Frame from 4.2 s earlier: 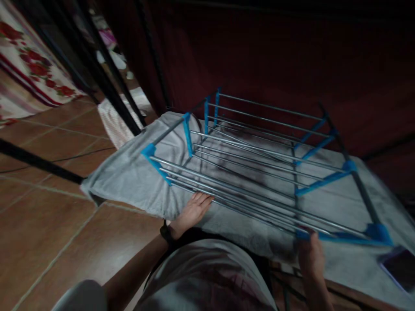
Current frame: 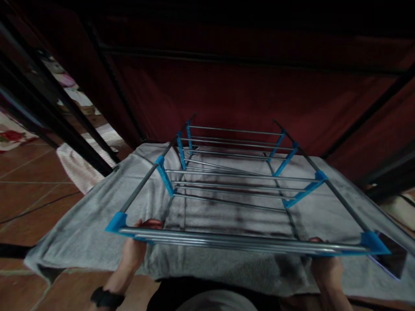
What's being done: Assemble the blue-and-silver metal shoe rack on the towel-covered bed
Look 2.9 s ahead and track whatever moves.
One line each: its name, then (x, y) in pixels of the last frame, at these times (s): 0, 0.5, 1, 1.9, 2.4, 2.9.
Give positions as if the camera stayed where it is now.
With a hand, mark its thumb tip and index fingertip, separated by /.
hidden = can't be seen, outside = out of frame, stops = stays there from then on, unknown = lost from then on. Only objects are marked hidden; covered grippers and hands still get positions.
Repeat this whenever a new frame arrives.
blue-and-silver metal shoe rack: (235, 186) (230, 183) (228, 177) (229, 176) (229, 176) hidden
left hand: (144, 221)/(155, 225) (160, 189)/(159, 182) (169, 171)/(170, 167) (169, 166)/(170, 166) (169, 166)/(170, 170) unknown

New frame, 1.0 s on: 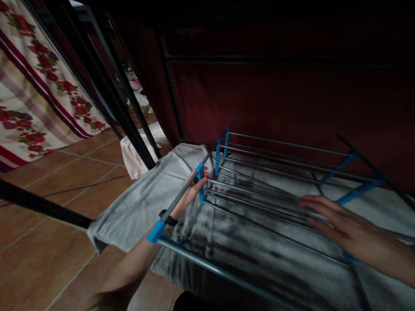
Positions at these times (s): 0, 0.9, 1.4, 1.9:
right hand: (315, 222)/(302, 205) (233, 187)/(232, 188) (235, 190)/(236, 191) (235, 189)/(235, 192)

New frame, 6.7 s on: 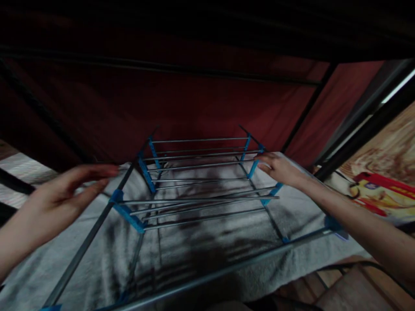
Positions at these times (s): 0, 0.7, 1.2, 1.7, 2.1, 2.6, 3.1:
blue-and-silver metal shoe rack: (201, 192) (208, 188) (208, 185) (210, 187) (209, 187) (209, 188) (206, 194)
silver metal rod: (201, 200) (200, 197) (198, 193) (191, 191) (193, 193) (195, 194) (200, 192)
right hand: (257, 167)/(252, 163) (281, 166)/(275, 167) (277, 165)/(274, 171) (279, 166)/(274, 169) (278, 166)/(273, 169) (277, 166)/(272, 170) (276, 167)/(275, 164)

